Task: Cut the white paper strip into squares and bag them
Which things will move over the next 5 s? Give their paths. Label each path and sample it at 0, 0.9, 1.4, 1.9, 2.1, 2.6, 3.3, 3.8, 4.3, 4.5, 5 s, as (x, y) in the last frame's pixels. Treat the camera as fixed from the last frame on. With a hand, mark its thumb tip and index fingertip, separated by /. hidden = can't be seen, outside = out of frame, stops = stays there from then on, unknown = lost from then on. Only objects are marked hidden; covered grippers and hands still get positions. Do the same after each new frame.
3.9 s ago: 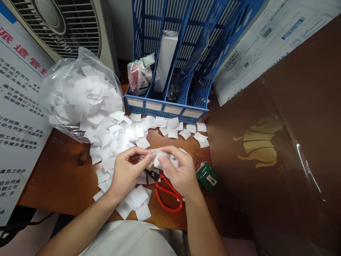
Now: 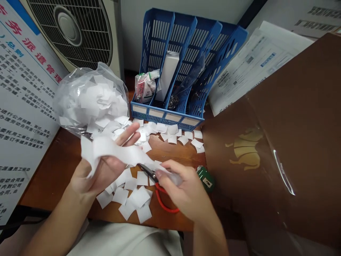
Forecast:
white paper strip: (125, 153) (110, 163) (140, 154) (157, 154) (156, 152) (166, 166) (166, 167) (167, 166) (162, 165) (162, 162) (150, 135)
right hand: (157, 171)/(157, 178) (178, 171)/(177, 179) (134, 162)/(126, 158) unknown

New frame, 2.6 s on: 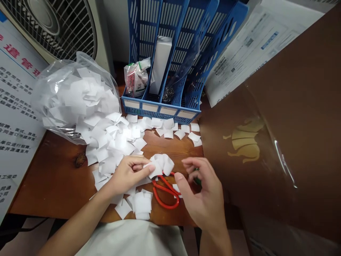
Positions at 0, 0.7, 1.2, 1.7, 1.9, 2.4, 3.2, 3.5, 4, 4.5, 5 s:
white paper strip: (161, 164) (161, 165) (162, 163) (157, 162) (157, 160) (139, 134) (149, 157) (148, 160) (147, 160) (138, 155) (135, 155)
green tape measure: (196, 178) (196, 178) (196, 178) (196, 178) (196, 178) (196, 178) (195, 176) (195, 175) (197, 171) (152, 160) (175, 153)
left hand: (154, 166)/(155, 172) (149, 161)/(147, 166) (150, 162)/(148, 166) (149, 163)/(148, 165) (149, 158)/(146, 164) (108, 129)/(105, 141) (127, 160)/(121, 167) (128, 160)/(123, 167) (129, 161)/(124, 168) (128, 159)/(122, 166) (108, 155)/(104, 164)
right hand: (174, 172)/(175, 163) (174, 161)/(169, 163) (163, 161)/(166, 164) (159, 162)/(159, 155) (157, 168)/(168, 143) (155, 153)/(153, 142) (178, 160)/(183, 138) (188, 175)/(195, 162) (191, 171)/(201, 154) (152, 167)/(146, 147) (173, 158)/(169, 141)

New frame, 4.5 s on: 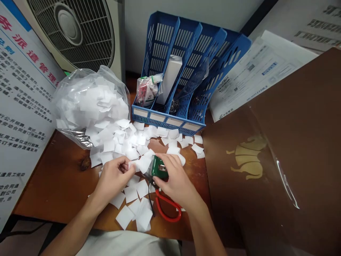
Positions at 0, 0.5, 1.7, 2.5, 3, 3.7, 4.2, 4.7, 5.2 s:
white paper strip: (145, 162) (143, 162) (147, 163) (146, 165) (144, 165) (147, 169) stops
red-handled scissors: (159, 196) (159, 196) (159, 187) hidden hidden (143, 205) (142, 204) stops
green tape measure: (159, 169) (180, 163) (186, 163) stops
left hand: (135, 166)/(129, 172) (117, 161)/(112, 169) (125, 170)/(122, 176) (124, 171)/(124, 175) (122, 173)/(123, 174) (128, 176)/(128, 178) (128, 175)/(127, 181) stops
right hand: (158, 175)/(154, 155) (178, 168)/(175, 151) (177, 205)/(169, 196) unknown

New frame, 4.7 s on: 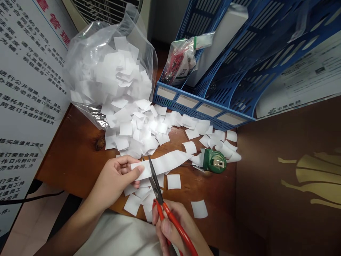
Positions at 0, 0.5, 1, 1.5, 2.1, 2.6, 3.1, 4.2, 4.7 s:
white paper strip: (167, 161) (167, 162) (166, 159) (169, 161) (171, 162) (171, 162) (171, 160) (167, 156) (167, 155)
red-handled scissors: (161, 201) (160, 202) (201, 207) (197, 193) (197, 193) (197, 193) (197, 193) (194, 192) (186, 192)
left hand: (148, 167)/(143, 168) (146, 166)/(140, 169) (146, 165)/(144, 168) (154, 167)/(151, 169) (158, 163)/(154, 167) (157, 161)/(155, 165) (157, 159)/(154, 162) (150, 157)/(148, 160) (152, 156)/(150, 158)
right hand: (160, 217)/(155, 222) (160, 217)/(155, 225) (201, 217)/(203, 204) (169, 194)/(165, 194) (156, 170)/(154, 181) (156, 170)/(152, 181) (156, 177)/(154, 179) (203, 207)/(202, 192) unknown

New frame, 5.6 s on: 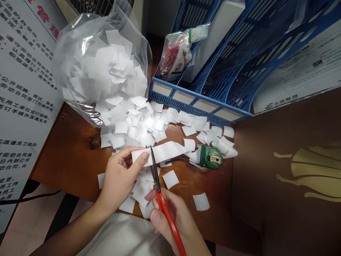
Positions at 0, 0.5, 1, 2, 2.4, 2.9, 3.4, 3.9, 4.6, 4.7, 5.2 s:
white paper strip: (165, 151) (166, 152) (166, 151) (197, 158) (197, 158) (197, 158) (194, 164) (176, 164) (178, 162) stops
red-handled scissors: (158, 190) (158, 188) (157, 189) (180, 196) (230, 199) (237, 203) (236, 193) (235, 180) (215, 178) (224, 181) (233, 190)
white paper square: hidden hidden hidden (140, 156) (162, 139) hidden hidden hidden hidden hidden hidden
left hand: (152, 151)/(149, 154) (151, 152)/(148, 154) (150, 151)/(148, 154) (147, 151)/(141, 161) (165, 139)/(161, 144) (195, 160)/(188, 163) (199, 158)/(198, 169) (179, 146)/(177, 158) (183, 166)/(181, 170) (181, 164)/(180, 167) (174, 157)/(166, 148)
right hand: (148, 207)/(146, 201) (150, 201)/(145, 202) (145, 199)/(146, 209) (162, 203)/(167, 212) (209, 198)/(203, 204) (217, 199)/(205, 201) unknown

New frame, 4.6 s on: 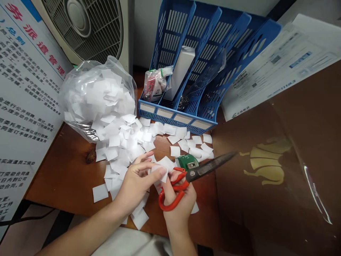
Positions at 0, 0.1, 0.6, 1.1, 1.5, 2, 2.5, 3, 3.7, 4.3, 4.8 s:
white paper strip: (164, 168) (166, 167) (164, 167) (166, 167) (164, 169) (163, 169) (163, 169) (154, 162) (153, 165) stops
red-handled scissors: (189, 176) (196, 177) (203, 183) (195, 178) (193, 179) (190, 176) (188, 178) (184, 206) (156, 201) (155, 199) (154, 197)
left hand: (164, 169)/(165, 173) (163, 167)/(164, 171) (158, 162)/(153, 157) (161, 163)/(160, 166) (156, 166)/(155, 169) (160, 170)/(161, 171) (157, 167)/(160, 171) (144, 161)/(144, 165) (141, 165)/(141, 170) stops
right hand: (165, 172)/(171, 182) (167, 172)/(174, 183) (170, 171)/(177, 183) (164, 170)/(173, 182) (161, 172)/(172, 184) (159, 173)/(171, 184) (157, 171)/(168, 183) (167, 208)/(172, 209) (146, 208)/(152, 222) (144, 205)/(150, 217) (143, 204)/(150, 217)

